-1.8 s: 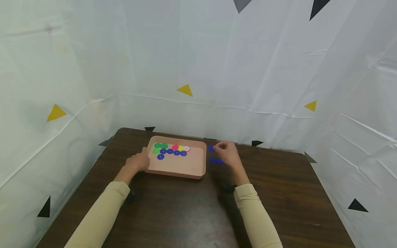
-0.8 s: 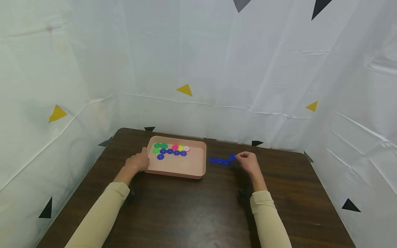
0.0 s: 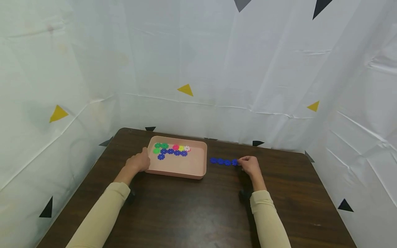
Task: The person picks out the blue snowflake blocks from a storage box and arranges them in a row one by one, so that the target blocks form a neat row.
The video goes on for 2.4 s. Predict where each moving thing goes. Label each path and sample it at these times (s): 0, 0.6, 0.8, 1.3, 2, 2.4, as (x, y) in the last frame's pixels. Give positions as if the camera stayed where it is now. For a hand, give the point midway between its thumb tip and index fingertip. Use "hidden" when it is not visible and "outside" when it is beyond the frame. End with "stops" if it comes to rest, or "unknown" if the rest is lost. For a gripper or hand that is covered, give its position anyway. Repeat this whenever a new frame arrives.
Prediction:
right hand: (238, 160) (239, 160) (239, 160) (238, 157) (218, 148) (200, 147)

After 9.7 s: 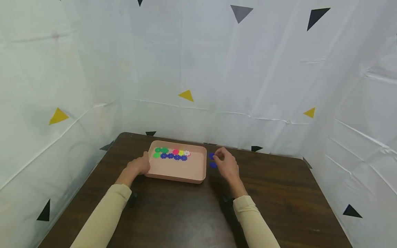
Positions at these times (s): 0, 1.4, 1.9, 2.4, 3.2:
blue snowflake block: (212, 156) (242, 168) (241, 169) (241, 168) hidden
right hand: (215, 154) (244, 165) (244, 165) (244, 164) (220, 150)

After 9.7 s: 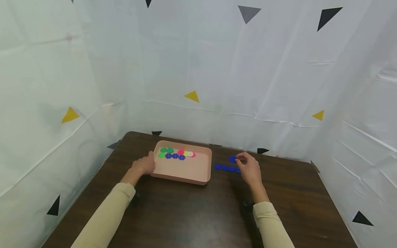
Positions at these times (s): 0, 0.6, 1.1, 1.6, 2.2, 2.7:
blue snowflake block: (233, 159) (249, 165) (255, 171) (253, 172) (253, 172) hidden
right hand: (236, 157) (251, 162) (257, 169) (256, 169) (259, 164) (244, 154)

